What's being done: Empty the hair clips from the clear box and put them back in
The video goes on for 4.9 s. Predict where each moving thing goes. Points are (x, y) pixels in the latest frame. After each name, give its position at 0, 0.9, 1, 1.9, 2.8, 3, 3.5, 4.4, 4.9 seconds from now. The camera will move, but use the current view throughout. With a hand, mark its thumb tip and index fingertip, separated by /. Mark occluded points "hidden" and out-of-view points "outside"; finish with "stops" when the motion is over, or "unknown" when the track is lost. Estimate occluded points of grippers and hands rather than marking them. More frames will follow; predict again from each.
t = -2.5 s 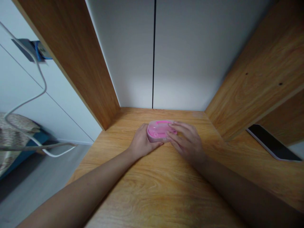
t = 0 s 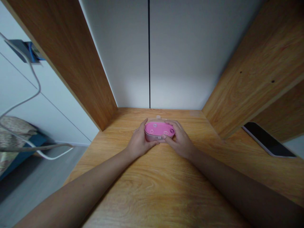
clear plastic box with pink handle: (159, 130) (153, 124) (154, 123) (155, 125) stops
pink oval tray: (160, 129) (156, 140) (156, 139) (159, 134) (131, 140) (129, 138) (131, 143) (127, 148) (125, 128)
small black elastic ring: (171, 131) (169, 139) (170, 138) (173, 136) (139, 148) (136, 147) (138, 151) (135, 162) (135, 162)
small white elastic ring: (165, 133) (163, 143) (164, 142) (165, 140) (133, 148) (129, 145) hidden hidden (130, 160)
small pale blue elastic ring: (155, 125) (150, 137) (150, 135) (152, 129) hidden hidden hidden hidden (128, 151)
small pale pink elastic ring: (152, 131) (147, 145) (148, 144) hidden hidden hidden hidden hidden (125, 145)
left hand: (158, 143)/(148, 119) (154, 138)/(142, 118) (154, 139)/(144, 118) (141, 126)/(145, 124) (125, 129)/(128, 131) (122, 128)/(125, 129) (120, 139)/(123, 136) (121, 139)/(122, 136) (117, 129)/(116, 125)
right hand: (164, 135)/(165, 123) (161, 147)/(160, 133) (161, 147)/(161, 132) (162, 143)/(164, 128) (164, 140)/(163, 127) (164, 139)/(162, 128) (165, 137)/(162, 129) (166, 136)/(162, 130) (168, 130)/(170, 119)

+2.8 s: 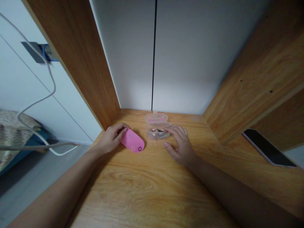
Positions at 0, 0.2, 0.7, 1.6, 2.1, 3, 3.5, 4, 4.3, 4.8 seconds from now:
clear plastic box with pink handle: (158, 129) (158, 129) (158, 129) (158, 129) (157, 128) (158, 128) (158, 129) (159, 128) (155, 129) (155, 135)
pink oval tray: (132, 141) (131, 139) (132, 144) (128, 148) (127, 129) stops
small black elastic ring: (140, 149) (136, 148) (138, 152) (135, 163) stops
small white elastic ring: (133, 149) (130, 146) hidden hidden (130, 161) (130, 161) (130, 161) hidden hidden hidden
left hand: (127, 130)/(129, 132) (124, 129)/(127, 130) (122, 139)/(124, 136) (123, 140)/(124, 137) (118, 130)/(118, 126) outside unknown
right hand: (164, 142)/(163, 130) (165, 141)/(163, 130) (165, 140)/(163, 131) (166, 139)/(163, 132) (168, 133)/(171, 122) (164, 137)/(169, 121) (164, 138)/(170, 120) (164, 138)/(168, 120) (164, 141)/(163, 123) (167, 144)/(165, 129)

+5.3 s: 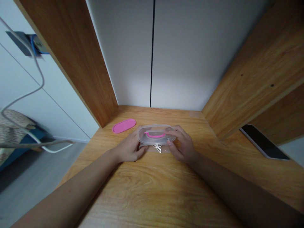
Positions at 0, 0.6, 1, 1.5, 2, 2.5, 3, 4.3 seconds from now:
clear plastic box with pink handle: (156, 137) (157, 141) (161, 139) (162, 131) (157, 124) (156, 125) (158, 125) (159, 122)
bunch of small silver hair clips: (157, 148) (155, 153) (155, 159) (152, 168) (152, 168) (152, 168) (152, 168) (153, 155)
left hand: (148, 148)/(154, 129) (153, 155)/(156, 133) (150, 158)/(152, 128) (150, 147)/(150, 125) (147, 139)/(145, 120) (147, 138)/(144, 128) (151, 148)/(146, 145) (152, 151)/(147, 151)
right hand: (168, 141)/(165, 133) (171, 143)/(165, 138) (175, 143)/(170, 137) (173, 135)/(172, 124) (169, 134)/(170, 119) (160, 138)/(162, 121) (163, 135)/(166, 118) (167, 131)/(167, 120)

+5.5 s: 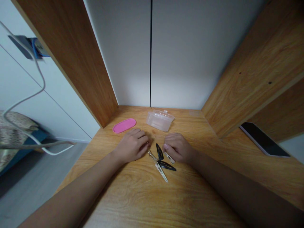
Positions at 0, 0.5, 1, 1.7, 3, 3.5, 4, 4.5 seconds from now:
pearly white hair clip: (161, 172) (163, 174) (154, 155) (143, 133) (148, 130) (152, 132) (156, 137) (154, 138)
pearly white hair clip: (170, 158) (170, 159) (168, 148) (165, 133) (162, 134) (162, 134) (159, 136) (158, 136)
left hand: (149, 145)/(148, 145) (162, 175)/(163, 169) (157, 160)/(160, 159) (146, 133)/(145, 131) (149, 134)/(149, 133) (150, 138)/(151, 138) (156, 146)/(155, 146) (156, 147)/(154, 148)
right hand: (163, 147)/(168, 155) (162, 149)/(165, 155) (163, 153)/(158, 149) (167, 135)/(161, 133) (164, 140)/(161, 140) (158, 138)/(158, 137) (156, 145)/(158, 143) (155, 147)/(158, 143)

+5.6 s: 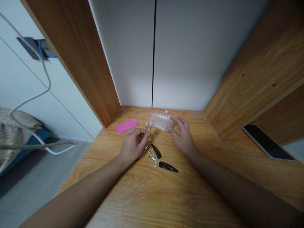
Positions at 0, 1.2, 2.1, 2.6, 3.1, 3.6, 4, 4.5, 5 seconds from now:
clear plastic box with pink handle: (161, 121) (154, 127) (158, 124) stops
left hand: (148, 135)/(146, 138) (144, 131)/(143, 129) (146, 136)/(148, 129) (159, 166)/(165, 153) (159, 161)/(164, 157) (158, 156)/(166, 155) (161, 156)/(166, 154) (170, 173)/(164, 165) (158, 149)/(157, 148)
right hand: (170, 128)/(171, 119) (163, 137)/(163, 136) (166, 132)/(167, 128) (173, 128)/(172, 127) (173, 134)/(170, 134) (172, 136)/(168, 135) (172, 135)/(168, 134) (172, 135)/(169, 135) (166, 147)/(162, 144)

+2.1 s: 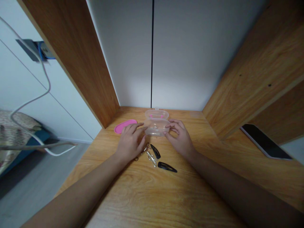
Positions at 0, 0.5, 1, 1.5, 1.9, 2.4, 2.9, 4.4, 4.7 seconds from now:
black snap hair clip: (155, 151) (155, 151) hidden hidden hidden hidden hidden (155, 140) (151, 134)
black snap hair clip: (167, 167) (167, 167) (167, 167) (167, 167) (167, 167) (168, 168) hidden (156, 139) (160, 137)
left hand: (145, 136)/(147, 129) (158, 167)/(163, 153) (158, 161)/(163, 158) (156, 156)/(164, 155) (159, 156)/(165, 154) (168, 173)/(163, 165) (157, 150)/(156, 148) (150, 142)/(156, 138) (150, 139)/(151, 142)
right hand: (165, 132)/(166, 129) (172, 129)/(171, 127) (171, 134)/(169, 134) (170, 136)/(167, 135) (171, 135)/(167, 134) (170, 135)/(167, 135) (164, 148)/(161, 145) (164, 139)/(160, 138) (159, 142)/(160, 139)

